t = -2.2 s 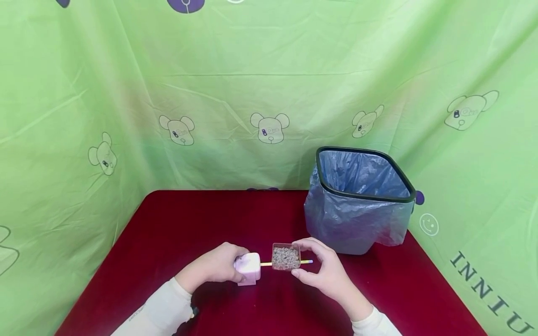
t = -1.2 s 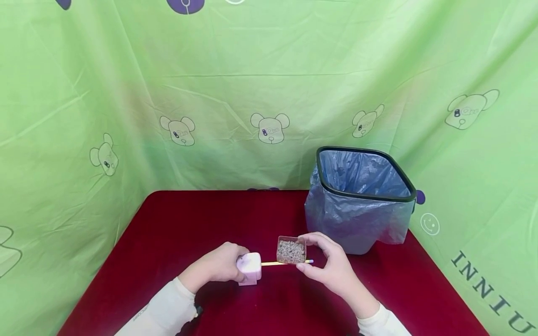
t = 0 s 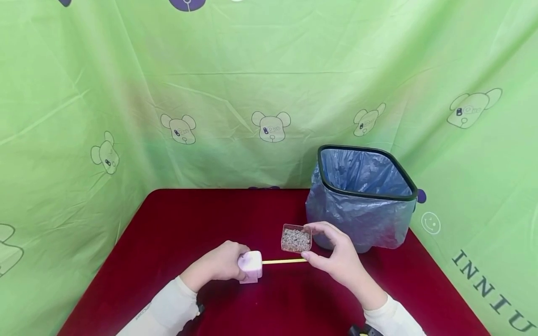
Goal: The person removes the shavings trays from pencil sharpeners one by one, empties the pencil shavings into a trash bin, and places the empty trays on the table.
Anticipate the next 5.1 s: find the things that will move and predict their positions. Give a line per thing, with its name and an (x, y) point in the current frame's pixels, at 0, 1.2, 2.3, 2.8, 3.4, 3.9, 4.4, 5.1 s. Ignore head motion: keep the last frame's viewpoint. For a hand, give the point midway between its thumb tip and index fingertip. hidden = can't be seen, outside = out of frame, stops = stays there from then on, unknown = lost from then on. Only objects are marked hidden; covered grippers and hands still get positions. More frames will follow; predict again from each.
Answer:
clear plastic shavings tray: (297, 239) (304, 224) (309, 212) (310, 208) (315, 201) (318, 197) (321, 192) (327, 182)
right hand: (310, 242) (318, 228) (323, 215) (325, 212) (330, 205) (333, 201) (336, 196) (341, 186)

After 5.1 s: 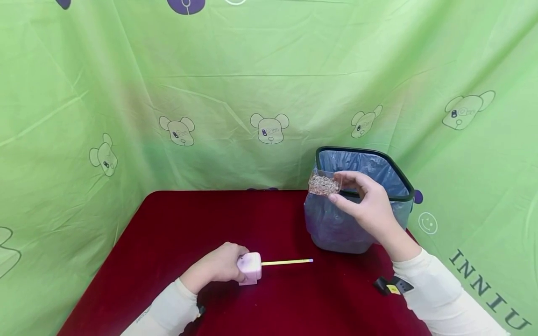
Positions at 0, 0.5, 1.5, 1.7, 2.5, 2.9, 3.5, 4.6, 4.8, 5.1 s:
clear plastic shavings tray: (325, 183) (331, 178) (339, 171) (340, 170) (347, 169) (351, 167) (356, 166) (357, 170) stops
right hand: (339, 187) (345, 180) (352, 174) (353, 173) (361, 170) (364, 170) (369, 169) stops

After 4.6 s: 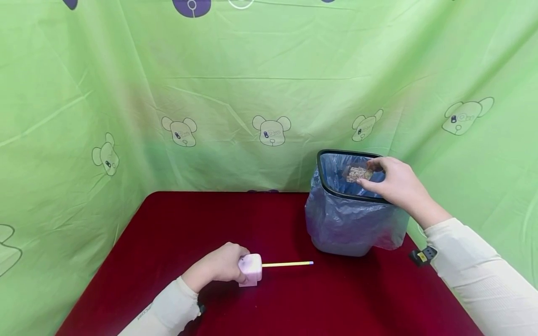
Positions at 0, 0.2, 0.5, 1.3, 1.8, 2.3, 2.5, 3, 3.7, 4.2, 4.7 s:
clear plastic shavings tray: (358, 173) (359, 173) (360, 173) (361, 173) (361, 173) (361, 172) (362, 171) (366, 170) stops

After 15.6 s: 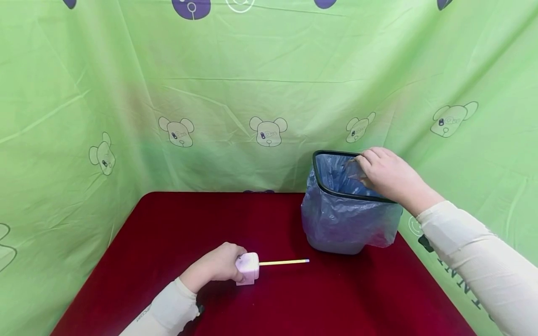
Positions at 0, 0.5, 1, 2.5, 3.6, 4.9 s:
clear plastic shavings tray: (355, 168) (356, 168) (356, 168) (354, 170) (351, 169) (342, 168)
right hand: (367, 169) (367, 169) (367, 170) (366, 172) (363, 169) (355, 169)

